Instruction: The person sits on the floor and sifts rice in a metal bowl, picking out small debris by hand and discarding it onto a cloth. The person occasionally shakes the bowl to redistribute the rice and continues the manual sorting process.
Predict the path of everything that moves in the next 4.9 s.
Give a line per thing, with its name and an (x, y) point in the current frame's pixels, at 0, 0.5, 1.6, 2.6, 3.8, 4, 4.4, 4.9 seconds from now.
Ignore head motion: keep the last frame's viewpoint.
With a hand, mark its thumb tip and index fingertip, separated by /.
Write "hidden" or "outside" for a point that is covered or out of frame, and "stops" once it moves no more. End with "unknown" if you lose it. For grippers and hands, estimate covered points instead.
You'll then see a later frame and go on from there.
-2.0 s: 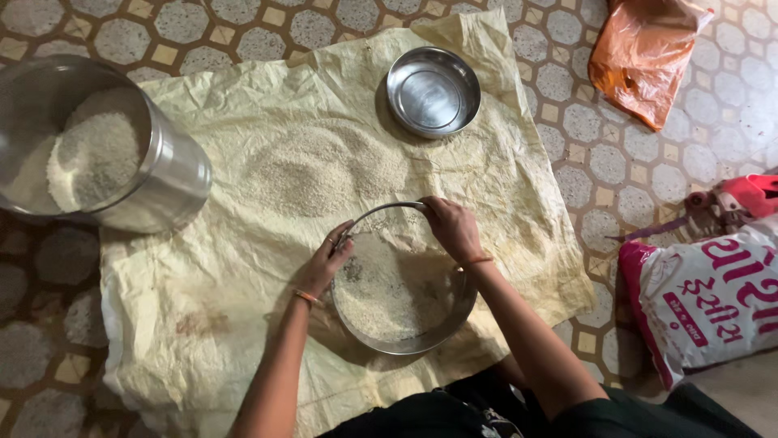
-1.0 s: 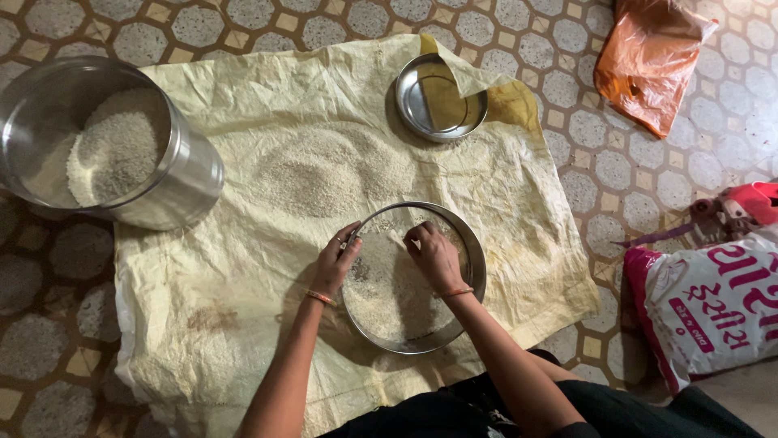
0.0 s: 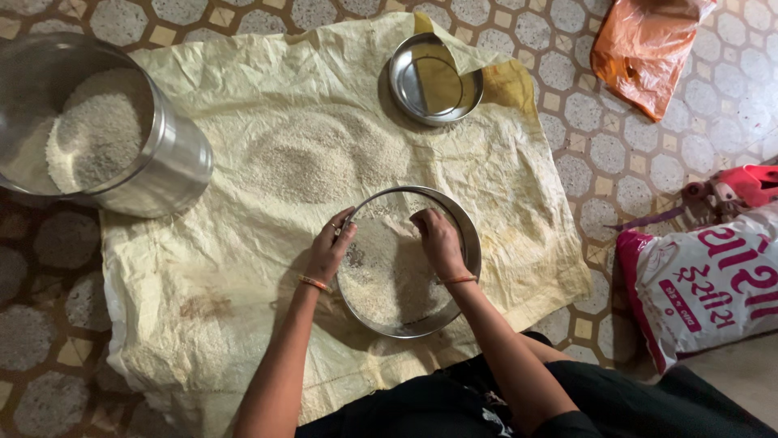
right hand: (417, 219)/(417, 217) (399, 235)/(402, 232) (450, 252)/(445, 251) (447, 229)/(435, 226) (430, 233)/(432, 233) (431, 232)/(433, 229) (436, 231)/(433, 227) (432, 233)/(433, 233)

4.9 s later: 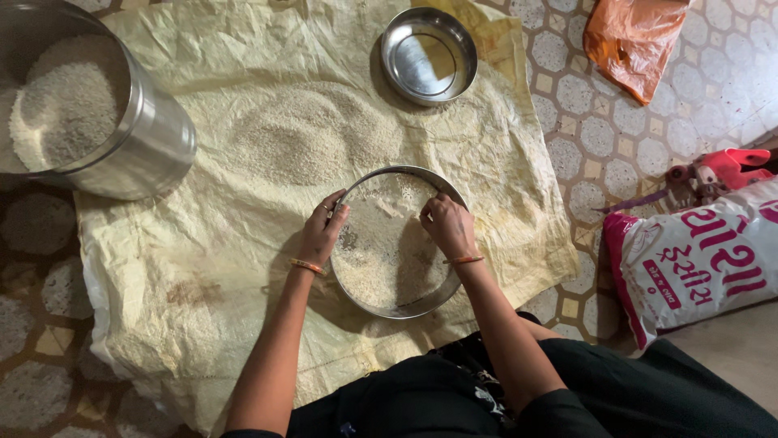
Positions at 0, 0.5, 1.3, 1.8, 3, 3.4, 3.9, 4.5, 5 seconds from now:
right hand: (426, 215)/(427, 216) (427, 207)/(429, 207) (413, 212)/(401, 207) (427, 197)/(419, 187) (362, 258)/(353, 250) (385, 269)/(383, 276) (392, 235)/(388, 232) (411, 203)/(405, 192) (412, 254)/(415, 257)

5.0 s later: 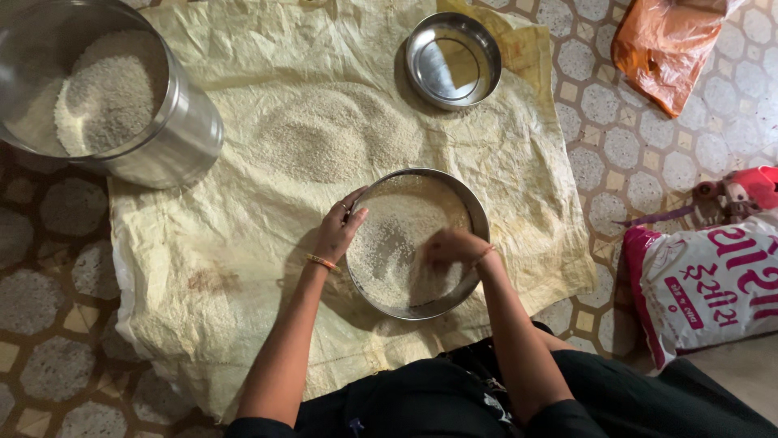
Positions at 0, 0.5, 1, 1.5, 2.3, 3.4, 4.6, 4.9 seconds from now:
right hand: (425, 257)/(428, 259) (361, 264)/(354, 255) (399, 227)/(394, 214) (426, 207)/(421, 186) (445, 244)/(426, 234) (405, 298)/(402, 299) (397, 232)/(388, 227) (369, 274)/(360, 277)

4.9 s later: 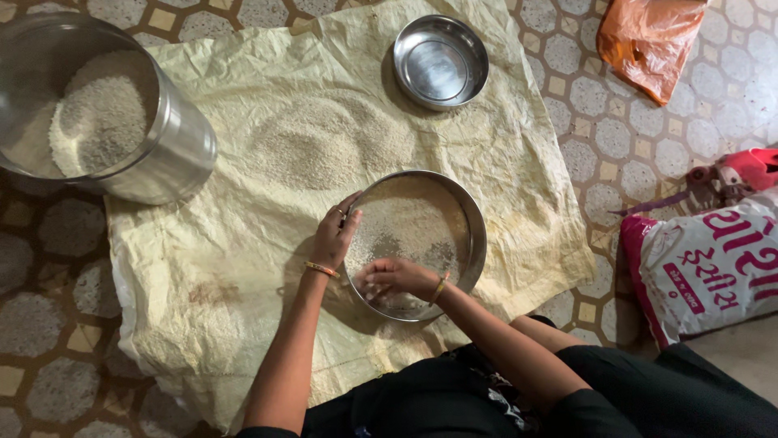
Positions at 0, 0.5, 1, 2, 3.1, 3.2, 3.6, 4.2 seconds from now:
right hand: (368, 278)/(360, 281) (398, 257)/(395, 267) (412, 220)/(394, 222) (403, 222)/(381, 220) (395, 227)/(397, 226) (395, 225)/(396, 223) (421, 222)/(422, 218) (408, 228)/(409, 225)

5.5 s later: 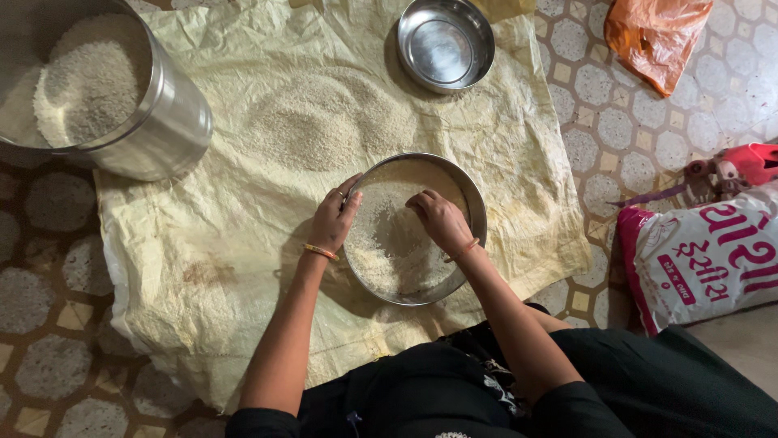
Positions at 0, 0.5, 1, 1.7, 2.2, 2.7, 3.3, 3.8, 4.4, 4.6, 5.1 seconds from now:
right hand: (413, 207)/(411, 205) (408, 223)/(409, 219) (406, 215)/(407, 215) (399, 224)/(401, 223) (404, 205)/(391, 199) (403, 212)/(384, 200) (486, 194)/(480, 187) (527, 154)/(520, 149) (392, 214)/(379, 211) (415, 188)/(404, 183) (357, 240)/(348, 239)

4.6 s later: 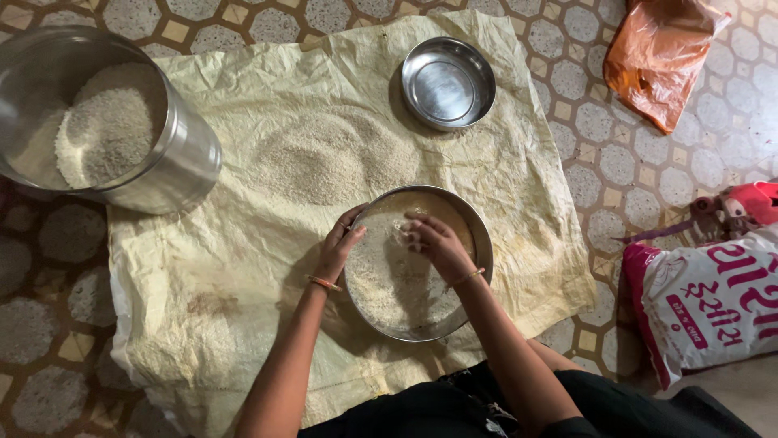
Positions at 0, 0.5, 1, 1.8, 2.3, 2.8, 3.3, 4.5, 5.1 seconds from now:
right hand: (416, 225)/(405, 219) (357, 276)/(349, 274) (435, 219)/(430, 211) (384, 252)/(386, 220) (372, 254)/(376, 229) (465, 221)/(471, 202) (380, 205)/(373, 196) (420, 233)/(417, 224) (362, 268)/(358, 253)

